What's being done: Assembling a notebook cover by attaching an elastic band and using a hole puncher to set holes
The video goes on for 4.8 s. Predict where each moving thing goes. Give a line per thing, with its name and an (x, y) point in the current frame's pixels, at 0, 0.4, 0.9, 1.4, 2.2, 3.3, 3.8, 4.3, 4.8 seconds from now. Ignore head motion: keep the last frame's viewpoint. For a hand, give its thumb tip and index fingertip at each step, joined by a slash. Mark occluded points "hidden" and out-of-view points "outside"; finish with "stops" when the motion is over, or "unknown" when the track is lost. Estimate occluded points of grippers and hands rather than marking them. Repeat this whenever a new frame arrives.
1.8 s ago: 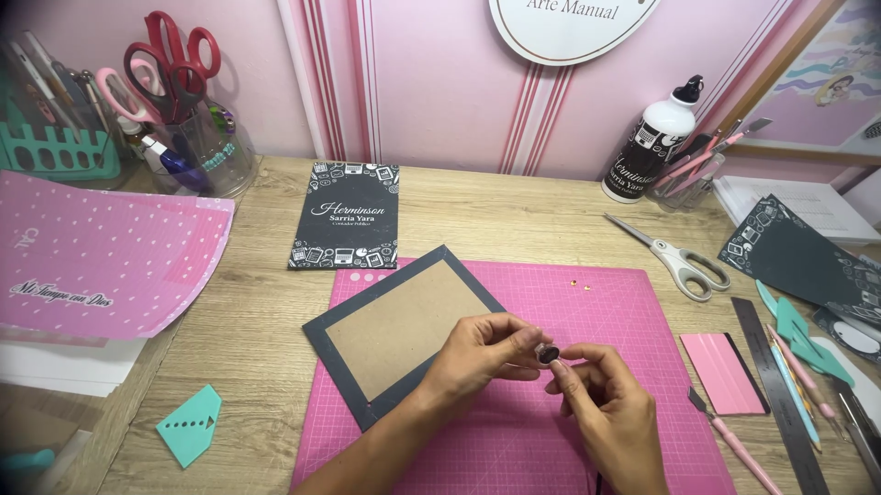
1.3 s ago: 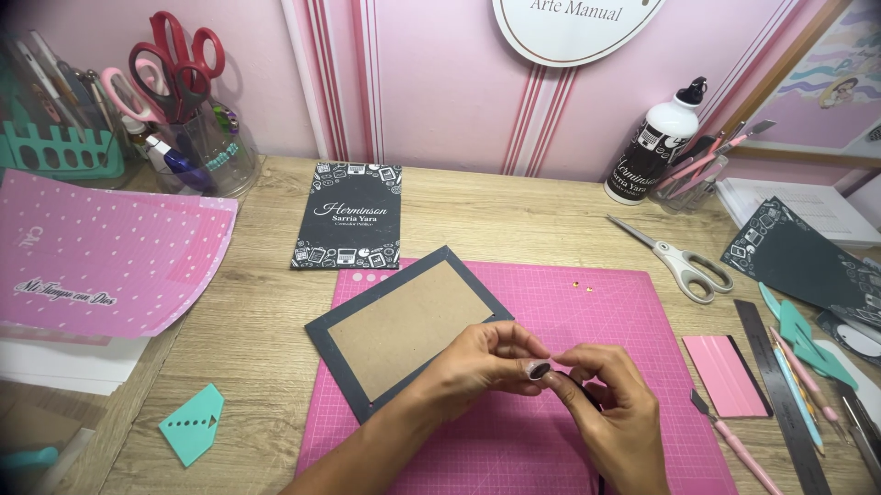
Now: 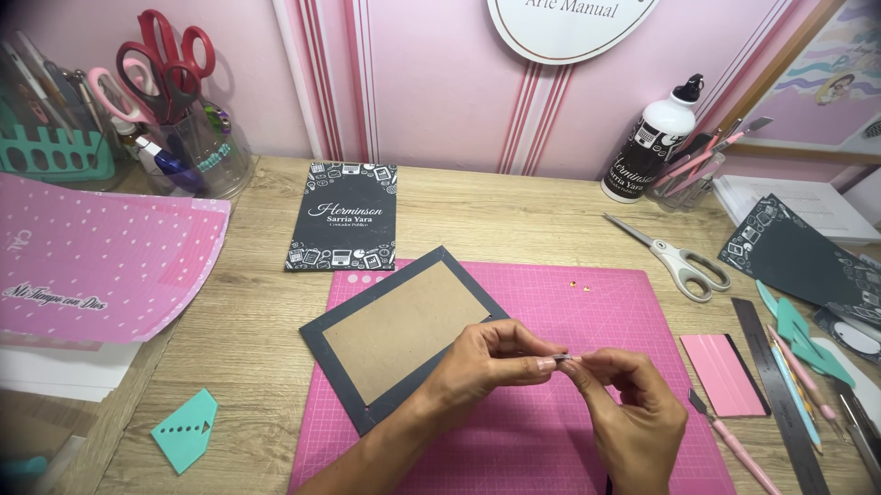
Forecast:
black elastic band: (608, 481) (607, 469) (542, 409) (529, 413) (566, 398) (550, 401) (536, 382) (568, 387) (580, 395)
round black slider charm: (557, 359) (543, 373) (528, 347) (519, 396) (547, 348) (532, 358) (523, 361) (547, 351) (556, 345)
left hand: (553, 365)/(555, 356) (547, 364)/(555, 345) (526, 333)/(520, 320) (501, 304)/(493, 292) (539, 336)/(530, 315) (536, 329)/(524, 294) (473, 275)/(475, 279) (534, 362)/(546, 319) (542, 351)/(557, 318)
right hand: (564, 368)/(587, 361) (549, 384)/(563, 362) (540, 362)/(531, 350) (524, 399)/(511, 398) (554, 351)/(564, 342) (533, 359)/(538, 348) (523, 363)/(527, 352) (559, 365)/(566, 327) (568, 362)/(576, 326)

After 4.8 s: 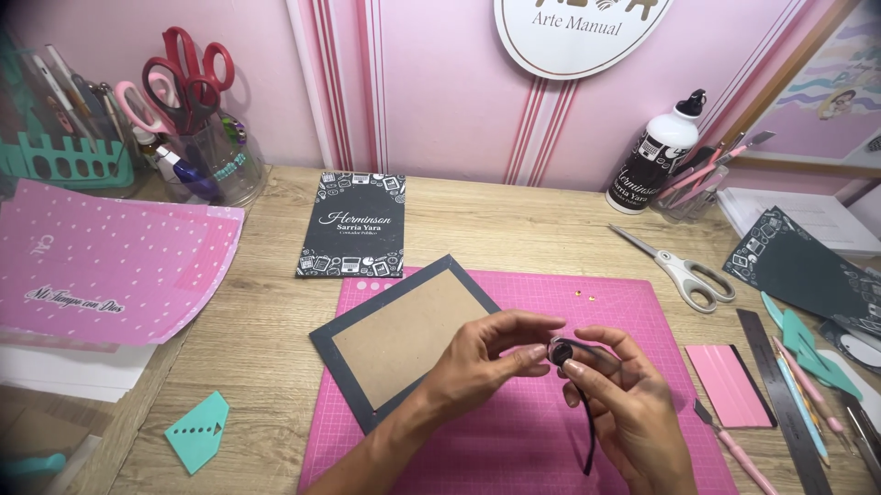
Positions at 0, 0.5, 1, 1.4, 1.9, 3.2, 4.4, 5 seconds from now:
dark notebook cover board: (410, 342) (410, 342) (410, 342) (410, 342) (410, 342) (425, 351) (486, 315) (487, 327)
black elastic band: (584, 401) (572, 399) (539, 365) (530, 363) (526, 367) (514, 394) (572, 380) (556, 373)
round black slider charm: (560, 352) (542, 350) (521, 333) (523, 348) (526, 367) (517, 378) (574, 358) (551, 348)
left hand: (546, 358)/(561, 325) (544, 351)/(544, 330) (518, 324)/(518, 307) (513, 322)/(518, 303) (536, 345)/(533, 329) (420, 286)/(388, 289) (442, 309)/(398, 233) (431, 291)/(417, 260)
right hand: (572, 369)/(580, 334) (554, 361)/(567, 345) (550, 391)/(539, 398) (530, 365)/(514, 372) (535, 364)/(524, 369) (529, 347)/(526, 343) (588, 325)/(578, 320) (551, 315)/(543, 313)

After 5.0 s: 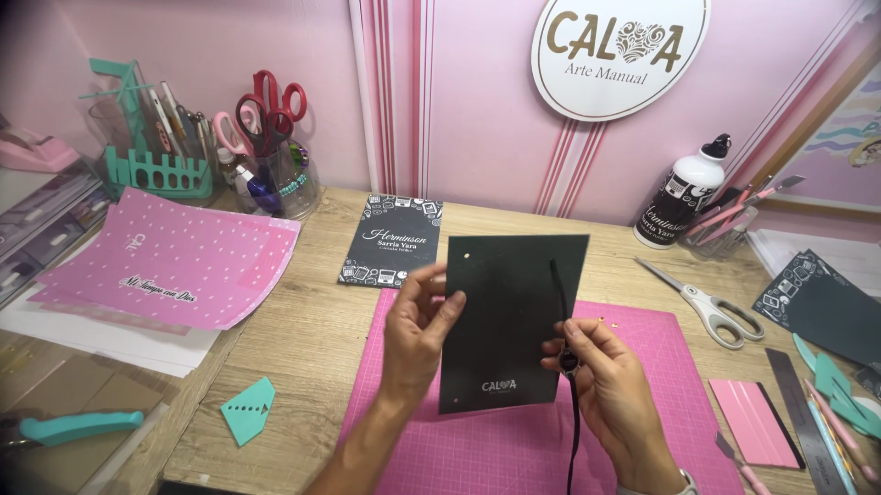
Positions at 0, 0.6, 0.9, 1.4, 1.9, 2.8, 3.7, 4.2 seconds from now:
dark notebook cover board: (509, 323) (499, 342) (504, 343) (515, 314) (536, 321) (472, 289) (497, 355) (511, 337)
black elastic band: (573, 385) (566, 382) (557, 402) (538, 354) (518, 359) (519, 273) (507, 427) (497, 454)
round black slider charm: (569, 362) (561, 356) (550, 386) hidden hidden (491, 263) hidden hidden
left hand: (462, 297)/(452, 270) (411, 294)/(459, 299) (410, 312)/(467, 300) (475, 299)/(483, 294) (496, 335)/(516, 321) (431, 238)/(431, 220) (495, 456)/(515, 448) (488, 435)/(502, 443)
right hand: (570, 331)/(563, 329) (562, 324)/(556, 329) (538, 347)/(534, 345) (552, 387)/(554, 378) (520, 389)/(526, 375) (562, 301)/(567, 300) (544, 419)/(517, 387) (519, 436)/(526, 375)

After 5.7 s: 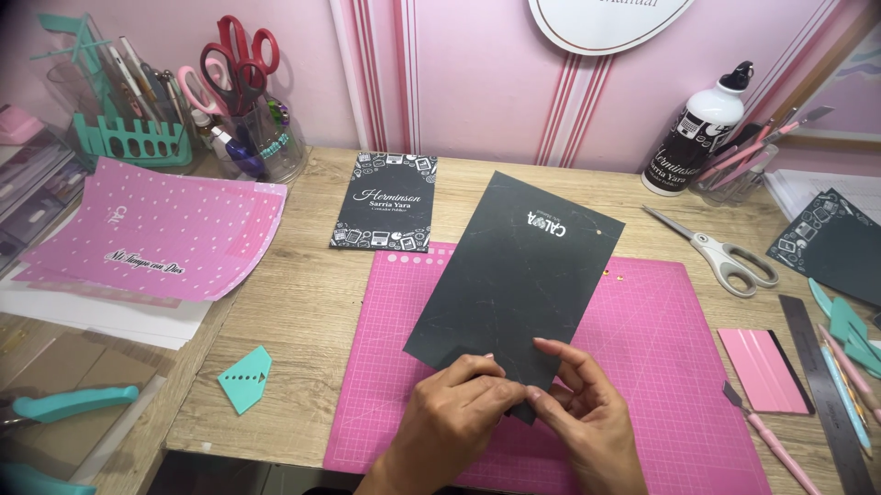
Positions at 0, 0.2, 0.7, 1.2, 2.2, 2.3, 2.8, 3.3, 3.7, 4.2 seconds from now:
dark notebook cover board: (518, 289) (522, 288) (521, 285) (539, 277) (613, 264) (624, 263) (636, 279) (648, 305) (652, 329) (654, 330)
black elastic band: hidden hidden hidden (513, 414) (414, 418) (408, 415) (406, 411) (407, 408) stops
left hand: (514, 385)/(522, 392) (512, 381)/(523, 392) (509, 377)/(513, 384) (501, 392)/(526, 379) (525, 378)/(521, 364) (526, 373)/(521, 359) (524, 360)/(511, 357) (525, 363)/(527, 364) (530, 370)/(527, 366) (522, 365)/(508, 361)
right hand: (527, 391)/(535, 343) (525, 393)/(537, 344) (529, 389)/(531, 339) (543, 380)/(555, 321) (546, 370)/(686, 329) (551, 369)/(701, 335) (541, 380)/(561, 351) (545, 380)/(560, 360) stops

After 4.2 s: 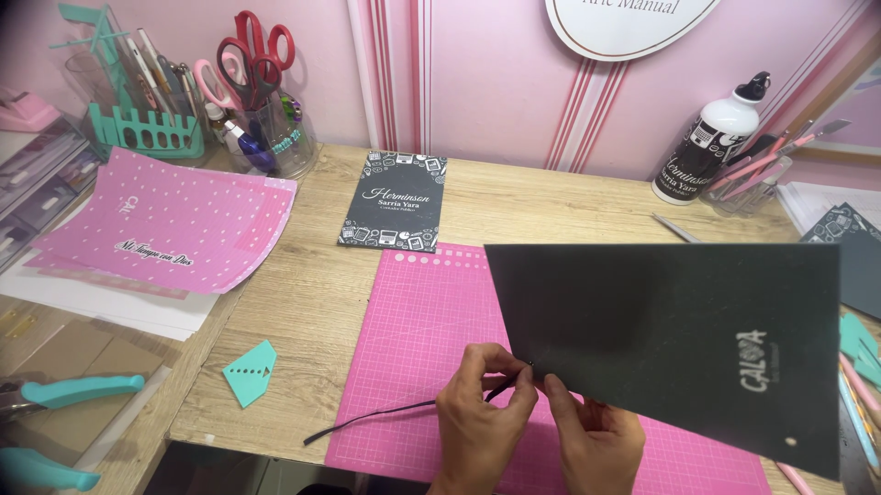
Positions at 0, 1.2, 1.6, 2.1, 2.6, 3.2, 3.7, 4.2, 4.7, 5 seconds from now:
dark notebook cover board: (663, 341) (663, 310) (614, 294) (593, 298) (605, 286) (499, 258) (499, 261) (513, 245) (509, 244) (542, 255)
black elastic band: (413, 406) (397, 398) (467, 439) (416, 427) (478, 446) (476, 439) (474, 445) (504, 422) stops
small gold eyelet: hidden hidden hidden hidden hidden (618, 282) (590, 303) (558, 327) (521, 356) (524, 359)
left hand: (528, 371)/(514, 367) (540, 379)/(528, 360) (529, 386)/(540, 371) (534, 380)/(548, 364) (524, 367)/(529, 378) (501, 358)/(496, 346) (510, 366)/(503, 355) (521, 370)/(524, 362) stops
right hand: (548, 387)/(563, 367) (559, 392)/(585, 363) (572, 385)/(584, 360) (568, 377)/(578, 352) (572, 375)/(584, 362) (624, 279)/(625, 271) (592, 295)/(597, 300) (525, 377)/(529, 364) (524, 363)/(525, 358) (529, 362)/(531, 363)

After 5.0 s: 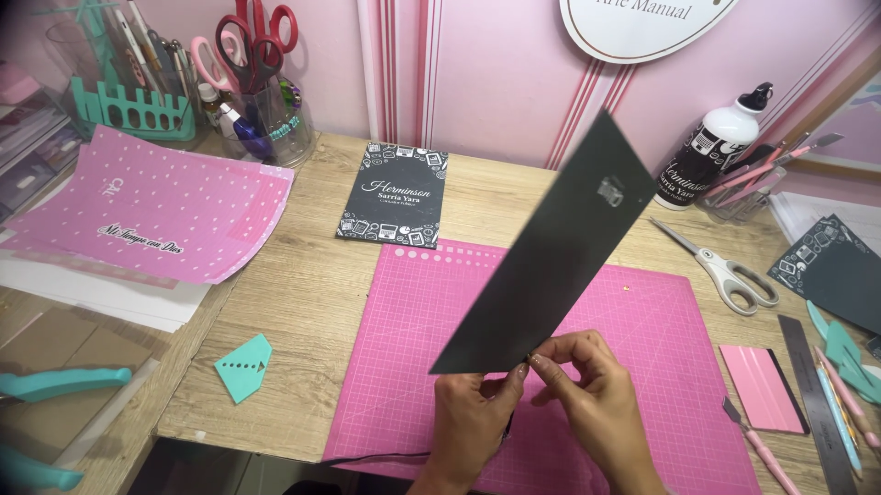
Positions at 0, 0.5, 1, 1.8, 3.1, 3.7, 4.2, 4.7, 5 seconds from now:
dark notebook cover board: (551, 254) (649, 328) (586, 280) (541, 268) (528, 320) (522, 347) (536, 352) (536, 323) (534, 333)
black elastic band: (507, 426) (406, 451) (511, 425) (510, 416) (575, 372) (613, 399) (412, 419) (443, 273) (446, 267)
small gold eyelet: (529, 359) hidden hidden (536, 367) (464, 414) (444, 453) (416, 415) (448, 279) (452, 274)
left hand: (528, 366)/(527, 358) (530, 380)/(535, 350) (530, 371)/(533, 371) (533, 371)/(536, 361) (460, 402)/(482, 371) (441, 444)/(447, 439) (421, 398)/(439, 385) (516, 404)/(504, 380) (530, 398)/(517, 387)
right hand: (533, 362)/(535, 363) (534, 384)/(536, 367) (534, 365)/(533, 366) (566, 358)/(566, 351) (632, 346)/(618, 332) (701, 343)/(696, 345) (693, 356)/(690, 360) (553, 419)/(548, 416) (558, 445)/(555, 436)

